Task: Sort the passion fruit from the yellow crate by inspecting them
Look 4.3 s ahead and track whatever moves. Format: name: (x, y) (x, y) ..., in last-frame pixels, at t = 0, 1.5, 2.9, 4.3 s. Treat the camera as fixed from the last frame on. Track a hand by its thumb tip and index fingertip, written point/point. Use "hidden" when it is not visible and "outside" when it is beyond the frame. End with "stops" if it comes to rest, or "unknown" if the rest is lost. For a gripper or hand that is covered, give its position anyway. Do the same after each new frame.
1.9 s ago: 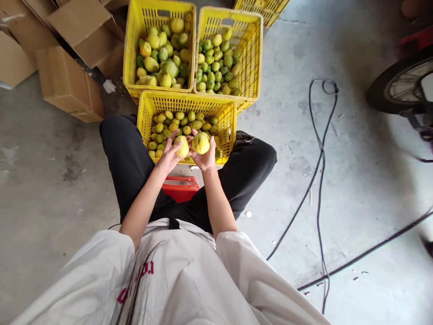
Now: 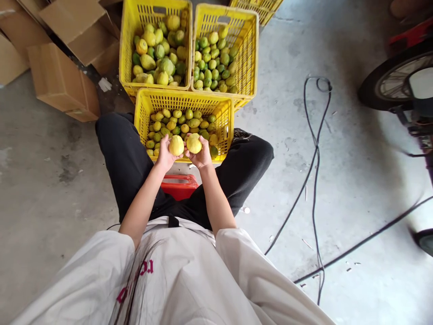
left hand: (169, 131)/(176, 139) (170, 136)/(173, 130) (175, 138)/(178, 134) (177, 137)/(177, 136)

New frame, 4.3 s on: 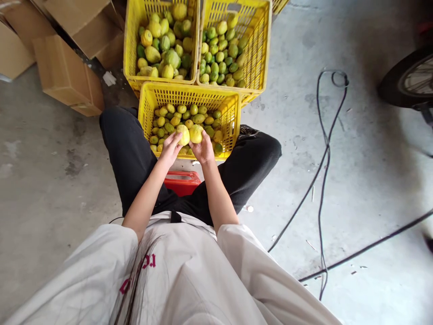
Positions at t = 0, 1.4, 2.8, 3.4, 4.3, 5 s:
left hand: (182, 132)/(182, 131) (171, 131)/(174, 130) (181, 134)/(181, 130) (174, 133)/(179, 123) (174, 130)/(178, 127) (176, 133)/(179, 122)
right hand: (202, 128)/(198, 127) (200, 131)/(196, 129) (198, 129)/(193, 128) (212, 127)/(206, 123) (208, 127)/(204, 124) (204, 128)/(198, 129)

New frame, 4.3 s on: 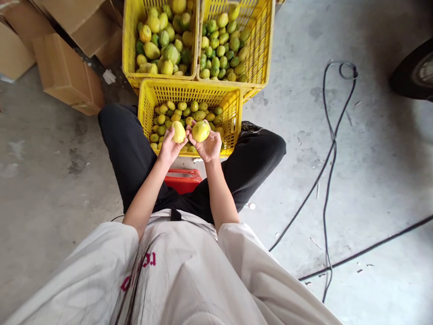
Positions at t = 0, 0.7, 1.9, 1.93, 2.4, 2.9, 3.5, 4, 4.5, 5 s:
small yellow passion fruit: (178, 132) (179, 137) (180, 135) (182, 135) (181, 139) (180, 135) (178, 140) stops
yellow passion fruit with green streak: (201, 131) (197, 137) (203, 130) (204, 131) (196, 137) (202, 131) (193, 135) (196, 138) (191, 136) (195, 139)
left hand: (173, 128)/(176, 124) (175, 131)/(178, 120) (173, 129)/(178, 121) (175, 129)/(178, 121) (185, 132)/(182, 132) (174, 127)/(178, 125) (175, 126)/(177, 128) (178, 128)/(179, 129) (179, 129)/(176, 129) (182, 131)/(181, 131)
right hand: (208, 124)/(204, 120) (203, 125)/(197, 126) (209, 122)/(200, 122) (210, 121)/(200, 122) (202, 123)/(193, 129) (207, 122)/(200, 122) (198, 129)/(196, 125) (195, 129)/(199, 127) (194, 129)/(194, 126) (194, 129)/(194, 131)

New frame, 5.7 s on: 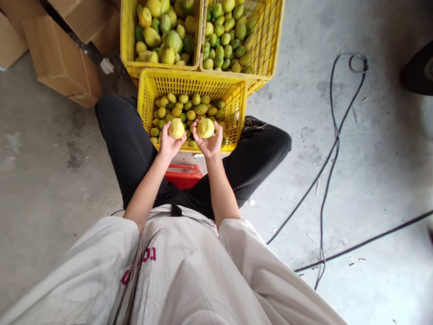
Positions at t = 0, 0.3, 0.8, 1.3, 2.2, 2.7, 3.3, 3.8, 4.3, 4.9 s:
small yellow passion fruit: (177, 128) (179, 131) (180, 130) (182, 131) (182, 130) (184, 136) (180, 133) (182, 137) (184, 138) (188, 150)
yellow passion fruit with green streak: (205, 128) (198, 132) (201, 128) (200, 130) (197, 132) (197, 134) (194, 132) (195, 136) (196, 132) (200, 150)
left hand: (168, 116)/(177, 119) (172, 117)/(179, 121) (174, 119)/(180, 121) (177, 119)/(180, 119) (181, 122)/(182, 121) (185, 126)/(182, 129) (177, 127)/(179, 123) (185, 131)/(182, 130) (182, 133)/(183, 129) (189, 157)/(188, 148)
right hand: (213, 116)/(204, 118) (202, 116)/(195, 124) (208, 117)/(201, 121) (206, 122)/(203, 120) (203, 121)/(197, 122) (197, 125)/(196, 125) (195, 125)/(195, 124) (194, 127)/(195, 126) (194, 129)/(194, 122) (185, 152)/(191, 147)

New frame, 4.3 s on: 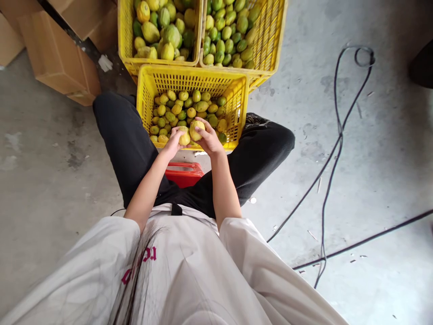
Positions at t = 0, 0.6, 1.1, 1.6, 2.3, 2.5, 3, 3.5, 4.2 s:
small yellow passion fruit: (184, 136) (189, 149) (187, 150) (214, 46) hidden hidden hidden hidden hidden
yellow passion fruit with green streak: (197, 130) (202, 149) (190, 86) outside stops
left hand: (182, 131)/(183, 127) (189, 155)/(188, 147) (188, 156)/(188, 149) (215, 77)/(216, 47) (182, 142)/(179, 136) (179, 147)/(176, 139) (179, 141)/(173, 132) (179, 141)/(178, 134) (197, 152)/(201, 147)
right hand: (194, 127)/(195, 120) (186, 150)/(191, 146) (180, 64)/(172, 26) (228, 112)/(220, 110) (213, 128)/(210, 125) (208, 127)/(206, 126) (204, 116)/(202, 114) (200, 111)/(201, 108) (199, 111)/(204, 109)

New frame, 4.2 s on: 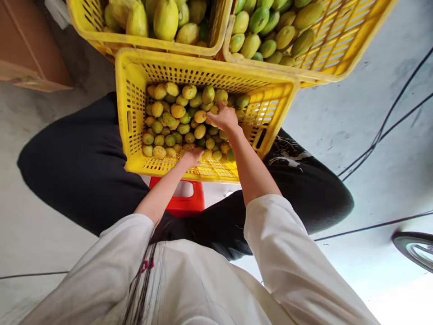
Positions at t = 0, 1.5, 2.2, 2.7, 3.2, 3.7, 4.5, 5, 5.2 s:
yellow-green passion fruit: hidden (149, 148) (163, 154) (177, 153) (166, 148) (163, 154) (167, 159) (184, 158) (186, 169)
large yellowish passion fruit: (212, 115) (255, 178) (245, 180) (241, 181) (242, 174) (240, 174) (230, 176) (230, 169) (234, 175)
left hand: (198, 163)/(203, 155) (160, 134)/(163, 133) (182, 150)/(173, 136) (178, 149)/(176, 137) (164, 134)/(177, 126) (178, 148)/(173, 135) (194, 151)/(180, 146) (186, 150)/(193, 143) (198, 167)/(193, 160)
right hand: (206, 113)/(213, 108) (267, 176)/(250, 159) (240, 190)/(234, 153) (249, 193)/(238, 159) (259, 181)/(245, 150) (236, 178)/(233, 152) (226, 181)/(230, 155) (241, 170)/(230, 152) (233, 176)/(230, 156)

